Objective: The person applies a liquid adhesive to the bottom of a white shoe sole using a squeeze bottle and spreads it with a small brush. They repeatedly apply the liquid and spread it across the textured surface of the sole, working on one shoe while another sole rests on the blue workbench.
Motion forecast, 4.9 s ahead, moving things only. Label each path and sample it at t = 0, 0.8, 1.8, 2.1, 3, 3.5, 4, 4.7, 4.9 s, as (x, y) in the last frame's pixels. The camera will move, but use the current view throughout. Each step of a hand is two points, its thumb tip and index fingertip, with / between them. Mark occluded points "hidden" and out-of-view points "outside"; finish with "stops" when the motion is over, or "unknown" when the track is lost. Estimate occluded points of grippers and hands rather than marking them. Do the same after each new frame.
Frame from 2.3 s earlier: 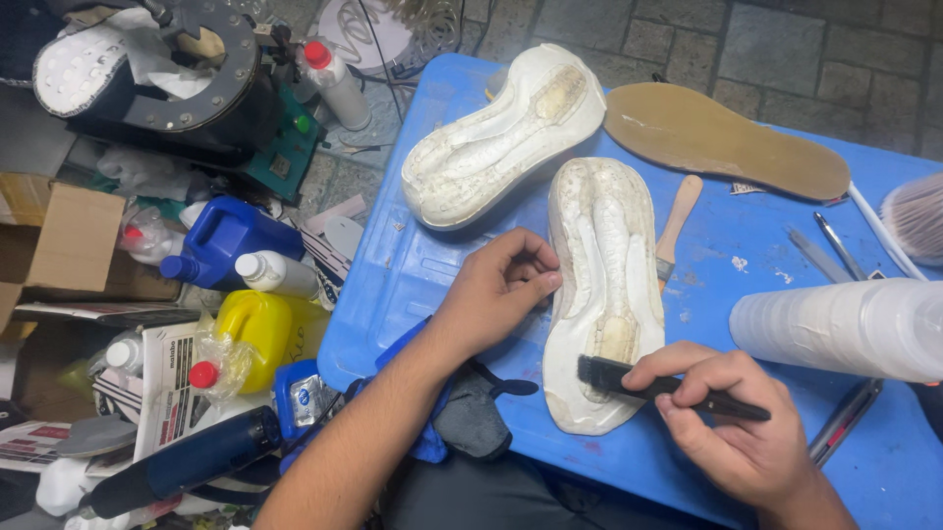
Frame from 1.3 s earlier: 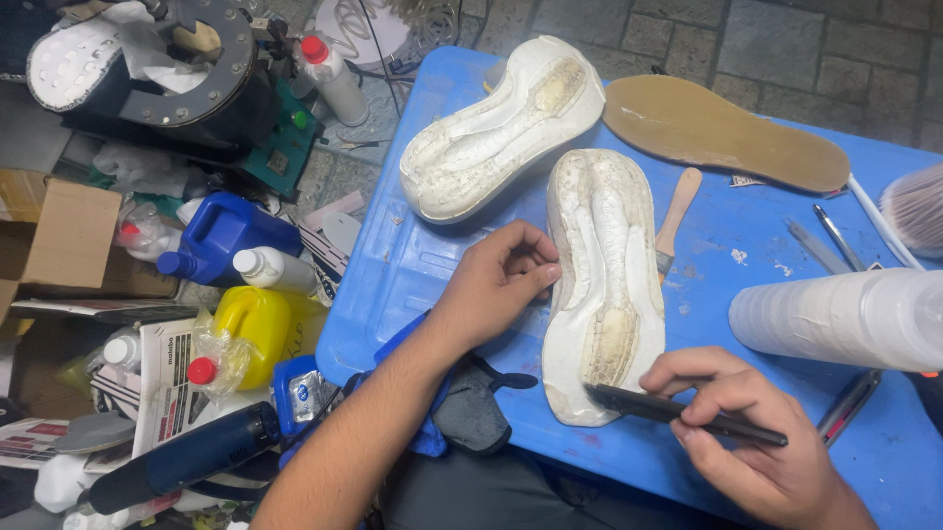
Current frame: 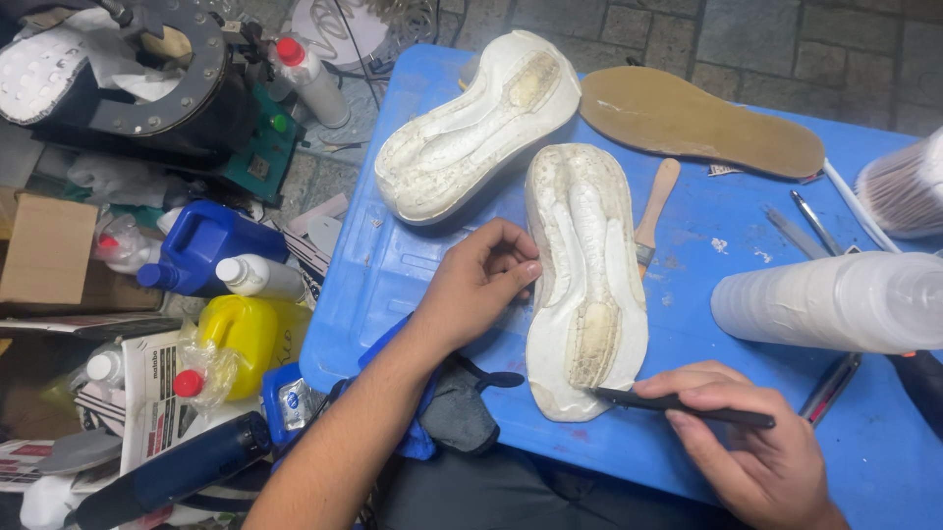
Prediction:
small black brush: (681, 406) (685, 424) (681, 375) (666, 320) (651, 355) (656, 348) (793, 445) (715, 423) (694, 427)
right hand: (678, 428)/(690, 393) (672, 441)/(728, 405) (683, 375)/(724, 356) (661, 309)/(707, 302) (654, 360)/(702, 353) (658, 356)/(704, 351) (925, 421)/(846, 420) (842, 330)/(716, 313) (778, 365)/(725, 384)

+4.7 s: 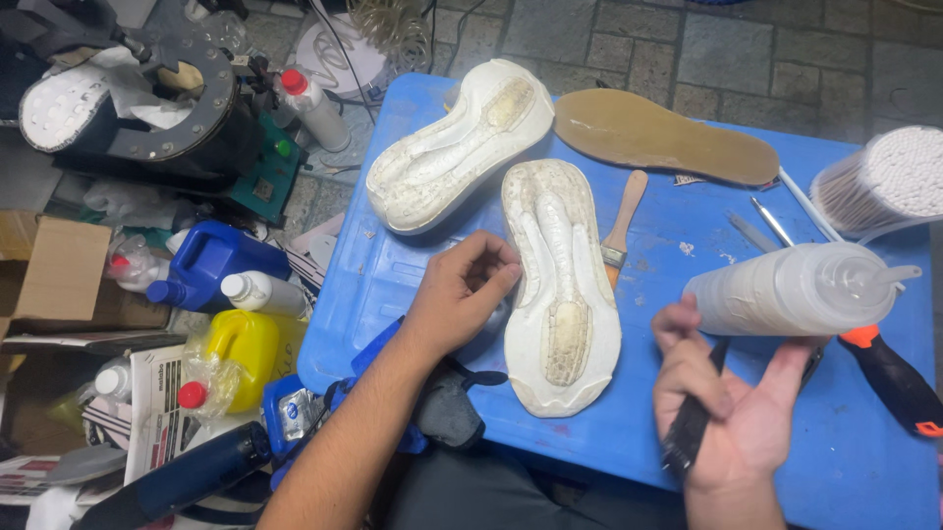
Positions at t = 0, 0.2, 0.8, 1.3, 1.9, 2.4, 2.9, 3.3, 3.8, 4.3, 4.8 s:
small black brush: (693, 417) (671, 421) (613, 321) (618, 319) (755, 401) (727, 443) (720, 394) (734, 382) (707, 359) (711, 360) (730, 384)
white plastic squeeze bottle: (791, 291) (791, 291) (791, 291) (791, 291) (791, 291) (791, 291) (808, 285) (808, 301) (769, 265) (773, 266) (791, 288)
right hand: (805, 325)/(690, 312) (746, 359)/(699, 378) (656, 303)/(628, 302) (656, 306)/(636, 302) (877, 422)/(805, 408) (844, 356)/(761, 336) (834, 300)/(729, 281) (863, 319)/(803, 284) (727, 291)/(768, 252) (727, 291)/(776, 250) (747, 313)/(771, 285)

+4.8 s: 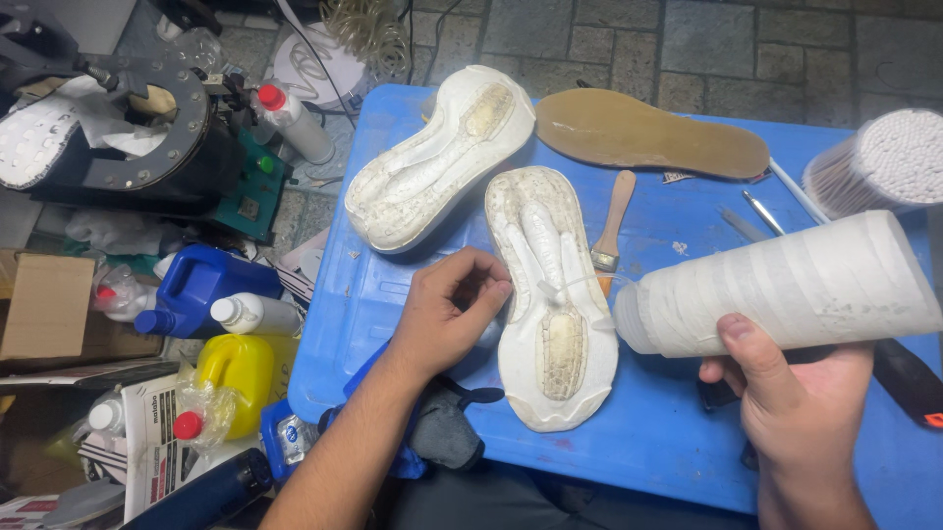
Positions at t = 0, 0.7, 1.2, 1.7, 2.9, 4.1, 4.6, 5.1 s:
small black brush: (719, 392) (722, 433) (761, 426) (730, 423) (700, 377) (691, 395) (676, 419) (656, 414)
white plastic squeeze bottle: (775, 291) (762, 341) (735, 365) (727, 343) (792, 256) stops
right hand: (733, 318)/(755, 287) (718, 373)/(739, 337) (697, 398)/(713, 366) (755, 347)/(712, 339) (846, 340)/(701, 303) (678, 389)/(677, 375) (658, 410)/(663, 396) (634, 408)/(651, 387)

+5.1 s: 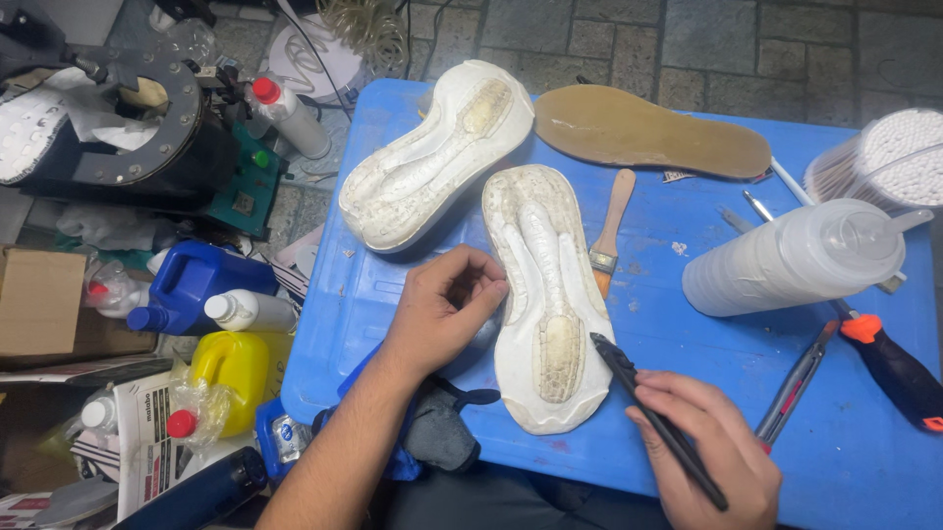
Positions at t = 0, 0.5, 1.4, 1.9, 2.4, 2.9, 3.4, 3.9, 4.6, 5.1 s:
small black brush: (657, 417) (639, 440) (642, 456) (702, 405) (670, 356) (687, 368) (733, 418) (756, 370) (695, 369) (715, 337)
white plastic squeeze bottle: (796, 258) (796, 258) (796, 258) (796, 258) (796, 258) (796, 258) (796, 258) (802, 253) (723, 275) (698, 270)
right hand: (634, 410)/(652, 389) (623, 437)/(627, 414) (625, 443)/(641, 429) (676, 398)/(691, 385) (664, 353)/(667, 336) (686, 365)/(688, 349) (842, 344)/(797, 345) (875, 283)/(707, 237) (698, 319)/(672, 299) (648, 319)/(643, 300)

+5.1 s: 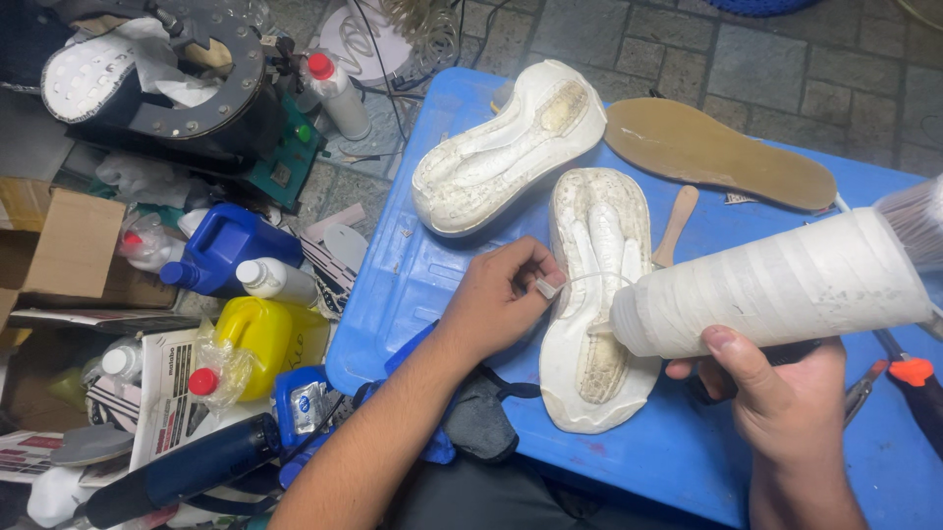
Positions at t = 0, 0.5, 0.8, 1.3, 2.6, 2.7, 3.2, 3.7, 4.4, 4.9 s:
small black brush: (781, 356) (775, 365) (771, 374) (757, 402) (761, 404) (763, 405) (757, 440) (762, 456) (810, 424) (784, 426)
white plastic squeeze bottle: (769, 289) (761, 298) (754, 308) (739, 341) (822, 326) (824, 327) (804, 366) (807, 373) (860, 310) (849, 292)
left hand: (549, 290)/(550, 277) (560, 280)/(549, 277) (559, 282)/(548, 276) (553, 271)/(544, 268) stops
right hand: (714, 331)/(704, 312) (704, 341)/(699, 323) (701, 356)/(697, 334) (692, 389)/(689, 367) (787, 357)/(761, 335) (784, 359)/(761, 337) (760, 399)/(752, 373) (804, 399)/(756, 375) (909, 309)/(780, 311) (858, 343)/(786, 341)

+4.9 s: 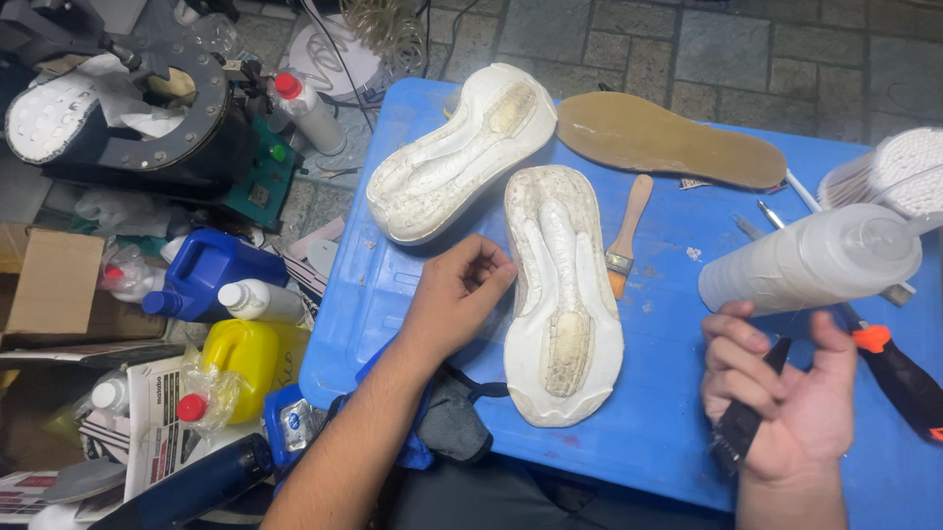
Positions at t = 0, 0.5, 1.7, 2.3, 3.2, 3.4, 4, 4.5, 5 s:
small black brush: (748, 406) (717, 377) (626, 368) (621, 400) (640, 383) (621, 414) (710, 419) (739, 430) (724, 374)
shoe with white sole: (563, 294) (563, 294) (563, 294) (563, 294) (563, 294) (563, 294) (563, 291) (561, 288) (583, 249)
left hand: (511, 272)/(504, 271) (512, 274)/(504, 272) (514, 277)/(506, 275) (516, 275)/(508, 274) (516, 277)/(508, 275) (517, 276)/(509, 275) (518, 288)/(514, 268) (549, 298)/(514, 281) (574, 299)/(526, 291)
right hand: (812, 318)/(744, 322) (795, 355)/(729, 340) (643, 368)/(624, 352) (637, 387)/(615, 379) (642, 380)/(624, 371) (634, 410)/(617, 396) (796, 383)/(729, 384) (839, 392)/(762, 397) (756, 382)/(743, 372)

